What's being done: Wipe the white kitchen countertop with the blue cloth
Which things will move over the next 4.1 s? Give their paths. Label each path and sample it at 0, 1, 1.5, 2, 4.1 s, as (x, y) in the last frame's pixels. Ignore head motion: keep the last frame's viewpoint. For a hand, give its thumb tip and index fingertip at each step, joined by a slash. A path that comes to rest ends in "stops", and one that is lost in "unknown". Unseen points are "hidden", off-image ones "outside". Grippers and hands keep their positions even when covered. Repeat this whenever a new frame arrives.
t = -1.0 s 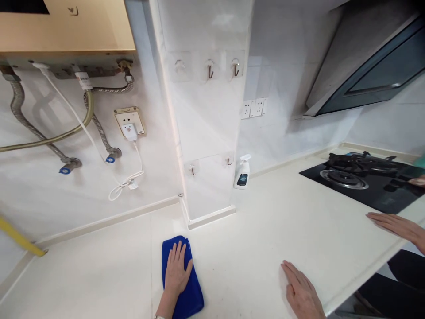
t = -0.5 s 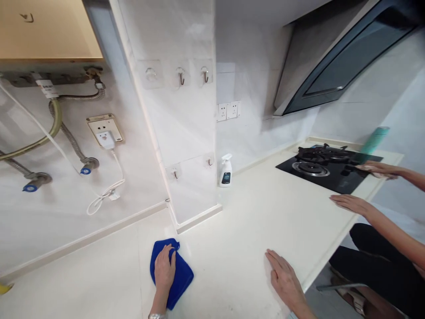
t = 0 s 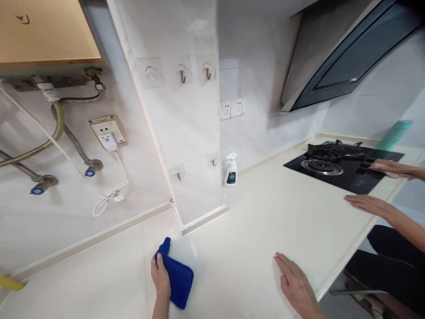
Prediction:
blue cloth: (174, 275) (178, 231) (175, 219) (178, 228) (156, 280)
left hand: (159, 255)/(161, 252) (178, 222)/(176, 215) (174, 212)/(174, 205) (178, 232)/(180, 223) (148, 267)/(152, 262)

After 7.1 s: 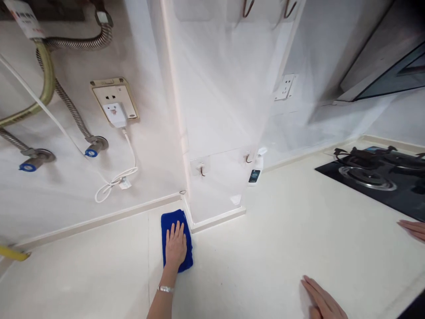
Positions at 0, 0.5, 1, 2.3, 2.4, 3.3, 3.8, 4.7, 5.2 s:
blue cloth: (177, 240) (178, 219) (176, 225) outside outside outside (199, 283) (201, 292) (172, 256)
left hand: (183, 235)/(183, 224) (183, 214)/(183, 205) (183, 222)/(182, 212) outside outside outside (211, 282)/(209, 259) (211, 302)/(211, 279) (182, 249)/(175, 235)

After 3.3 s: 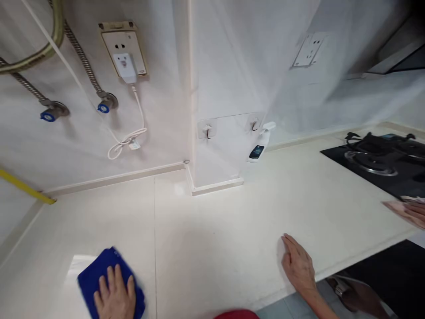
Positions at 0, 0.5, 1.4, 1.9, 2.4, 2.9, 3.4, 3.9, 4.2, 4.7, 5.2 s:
blue cloth: (110, 285) (195, 230) (196, 236) (173, 210) (179, 187) (178, 187) (191, 228) (251, 266) (253, 268) (252, 262) (253, 260)
left hand: (128, 281)/(116, 269) (205, 230)/(204, 214) (203, 243)/(205, 227) (182, 206)/(176, 195) (185, 183)/(184, 176) (185, 184)/(183, 176) (201, 225)/(199, 211) (263, 276)/(273, 256) (264, 278)/(275, 260) (239, 278)/(251, 265) (226, 269)/(235, 256)

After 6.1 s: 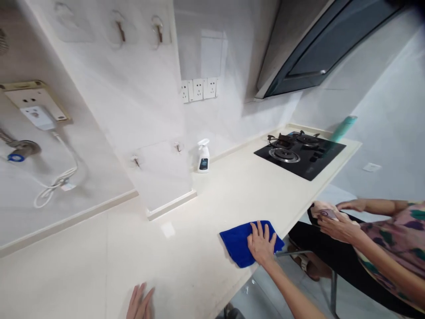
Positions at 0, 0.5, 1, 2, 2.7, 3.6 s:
blue cloth: (250, 243) (217, 220) (151, 288) (180, 317) outside (180, 263)
right hand: (253, 236)/(252, 224) (215, 213)/(217, 205) (146, 286)/(145, 263) (204, 298)/(194, 285) (228, 274)/(220, 260) (228, 267)/(219, 256)

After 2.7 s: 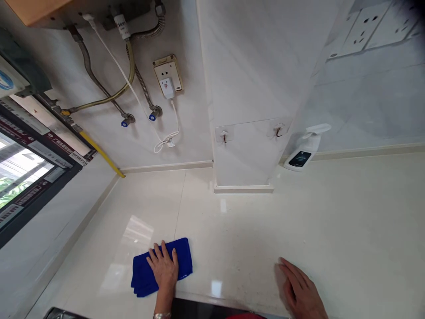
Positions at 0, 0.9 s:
blue cloth: (162, 267) (232, 236)
left hand: (170, 250)/(161, 242) (248, 235)/(239, 217)

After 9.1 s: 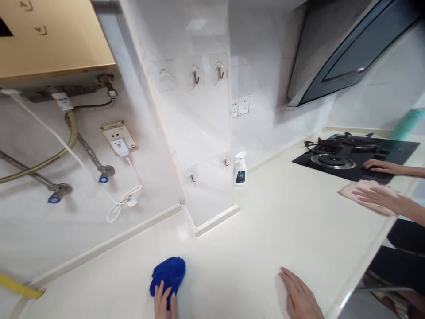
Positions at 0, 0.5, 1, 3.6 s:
right hand: (291, 295)/(280, 274) (304, 285)/(297, 269) (310, 280)/(305, 267) unknown

